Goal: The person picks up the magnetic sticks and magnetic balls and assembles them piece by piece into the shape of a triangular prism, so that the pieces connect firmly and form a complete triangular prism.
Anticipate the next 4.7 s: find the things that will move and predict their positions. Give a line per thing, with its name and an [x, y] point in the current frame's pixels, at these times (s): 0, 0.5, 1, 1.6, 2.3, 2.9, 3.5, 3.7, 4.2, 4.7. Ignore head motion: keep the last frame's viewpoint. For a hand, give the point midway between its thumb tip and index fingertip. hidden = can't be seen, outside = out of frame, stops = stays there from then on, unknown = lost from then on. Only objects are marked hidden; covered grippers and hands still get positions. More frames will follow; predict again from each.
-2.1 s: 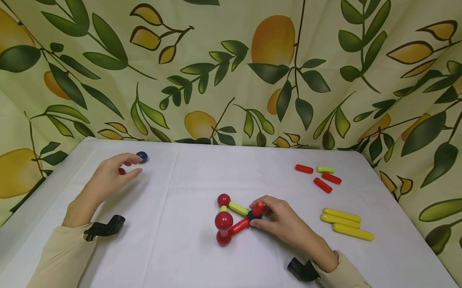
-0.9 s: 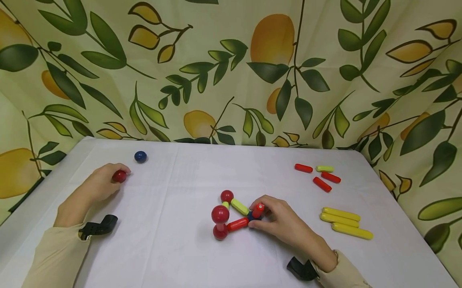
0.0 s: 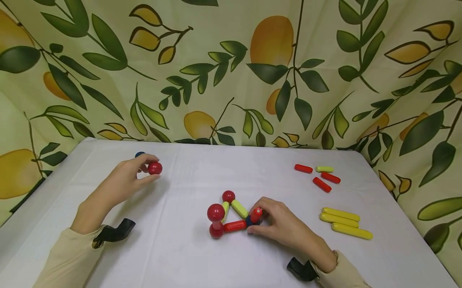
magnetic stick and ball structure: [232, 216] [230, 217] [229, 217] [229, 217] [232, 221] [241, 220] [231, 219] [229, 217] stops
red magnetic ball: [154, 168] [169, 171] [184, 177] [210, 188] [241, 201] [254, 214] [252, 214] [252, 214] [253, 210] [254, 210]
left hand: [157, 171] [172, 174] [189, 180] [215, 190] [246, 206] [260, 220] [242, 208] [229, 206] [219, 220] [216, 231]

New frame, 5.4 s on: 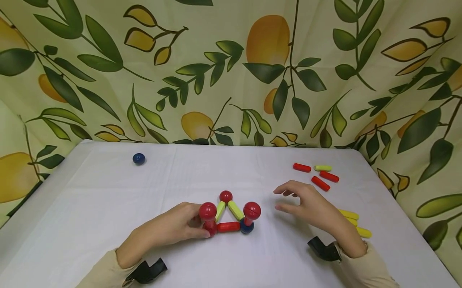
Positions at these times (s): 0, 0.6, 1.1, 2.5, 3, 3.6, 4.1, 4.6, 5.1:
long yellow magnetic stick: [349, 214] [349, 214] [329, 210] [313, 189] [299, 197] [294, 199] [289, 199] [273, 188] [249, 172]
long yellow magnetic stick: [352, 222] [352, 222] [352, 222] [322, 206] stops
long yellow magnetic stick: [363, 232] hidden hidden [348, 231] [350, 233] [354, 237] stops
right hand: [278, 203] [293, 209] [317, 220] [311, 192] [298, 197] [295, 197] [287, 201] [277, 193] [257, 179]

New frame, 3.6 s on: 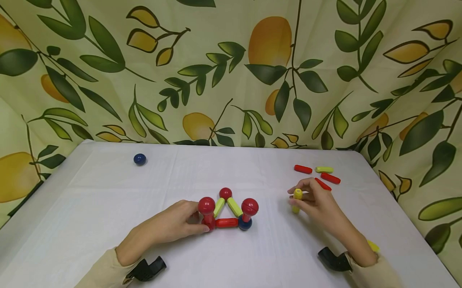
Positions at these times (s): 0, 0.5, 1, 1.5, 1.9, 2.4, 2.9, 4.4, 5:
long yellow magnetic stick: [297, 201] [292, 201] [278, 190] [260, 176] [243, 176] [230, 195] [220, 200] [224, 212] [224, 213]
left hand: [210, 229] [210, 229] [210, 229] [211, 229] [211, 229] [214, 219] [216, 212] stops
right hand: [297, 199] [288, 202] [278, 195] [258, 180] [241, 182] [226, 199] [217, 204] [225, 219] [223, 218]

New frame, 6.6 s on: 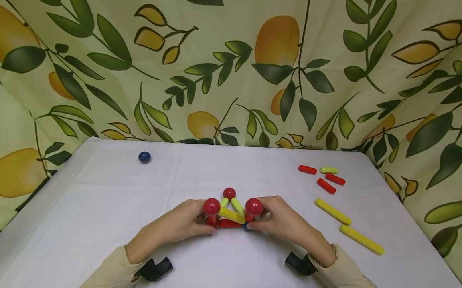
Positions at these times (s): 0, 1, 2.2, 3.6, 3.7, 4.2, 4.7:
short red magnetic stick: [326, 186] hidden [327, 186] [310, 181] [306, 180] [299, 180] [287, 183]
right hand: [248, 225] [295, 190] [323, 188] [312, 183] [309, 182] [301, 181] [286, 185]

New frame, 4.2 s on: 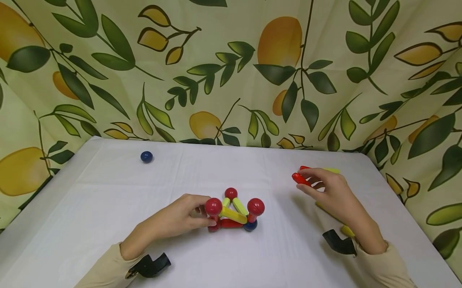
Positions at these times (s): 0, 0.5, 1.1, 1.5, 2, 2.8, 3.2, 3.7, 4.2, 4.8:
short red magnetic stick: [301, 180] [289, 183] [270, 183] [256, 185] [238, 195] [234, 204] [234, 206] [235, 207] [235, 207] [242, 211]
left hand: [220, 223] [220, 223] [220, 224] [219, 224] [219, 223] [220, 223] [220, 223] [219, 223] [218, 230] [222, 232]
right hand: [302, 182] [288, 185] [268, 186] [253, 189] [234, 199] [230, 208] [231, 211] [239, 214] [248, 215] [250, 209]

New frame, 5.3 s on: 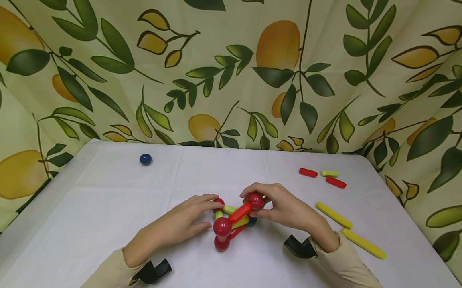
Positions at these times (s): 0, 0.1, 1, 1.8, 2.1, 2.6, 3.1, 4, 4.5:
magnetic stick and ball structure: [234, 221] [234, 221] [237, 223] [236, 208] [234, 210] [233, 214] stops
red magnetic ball: [255, 201] [254, 200] [245, 191] [219, 184] [216, 188] [213, 195] stops
long yellow magnetic stick: [241, 222] [241, 222] [242, 218] [236, 199] [234, 201] [232, 204] stops
short red magnetic stick: [240, 213] [240, 212] [247, 211] [238, 188] [236, 190] [233, 194] stops
short red magnetic stick: [308, 172] [308, 172] [308, 172] [308, 172] [308, 172] [308, 172] [306, 175] [303, 179] [294, 176]
left hand: [219, 219] [218, 220] [218, 233] [222, 238] [213, 213] [214, 213] stops
right hand: [249, 209] [248, 207] [248, 228] [252, 215] [251, 213] [264, 195] [288, 176] [300, 179] [292, 177]

